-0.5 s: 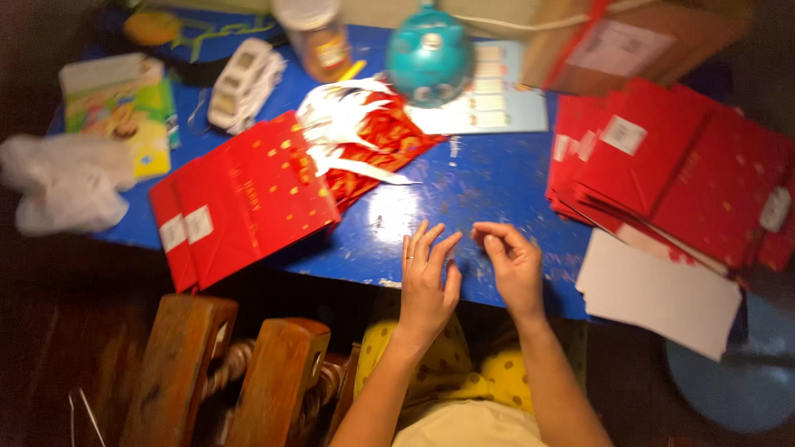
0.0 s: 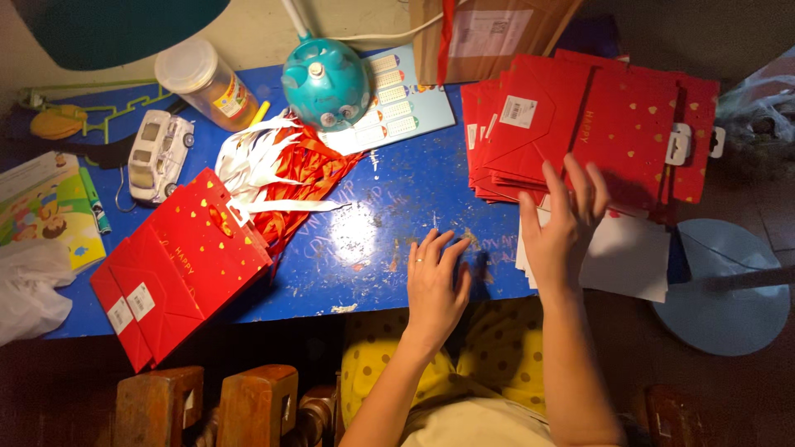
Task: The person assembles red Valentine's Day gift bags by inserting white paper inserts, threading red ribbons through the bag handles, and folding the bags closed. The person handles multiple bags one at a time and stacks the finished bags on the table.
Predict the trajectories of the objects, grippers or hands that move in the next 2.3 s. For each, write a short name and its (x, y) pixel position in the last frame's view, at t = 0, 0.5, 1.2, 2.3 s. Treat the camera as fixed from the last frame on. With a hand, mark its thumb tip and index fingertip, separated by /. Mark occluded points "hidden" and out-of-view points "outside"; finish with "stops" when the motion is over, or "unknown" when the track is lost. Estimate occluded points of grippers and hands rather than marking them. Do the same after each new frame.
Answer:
red gift bag with gold hearts: (578, 130) (578, 134) (542, 121) (377, 237)
left hand: (463, 267)/(463, 240) (464, 263)/(465, 236) (503, 233)/(486, 186) (364, 182)/(360, 176)
right hand: (522, 199)/(543, 171) (522, 187)/(543, 158) (528, 166)/(532, 152) (407, 270)/(401, 261)

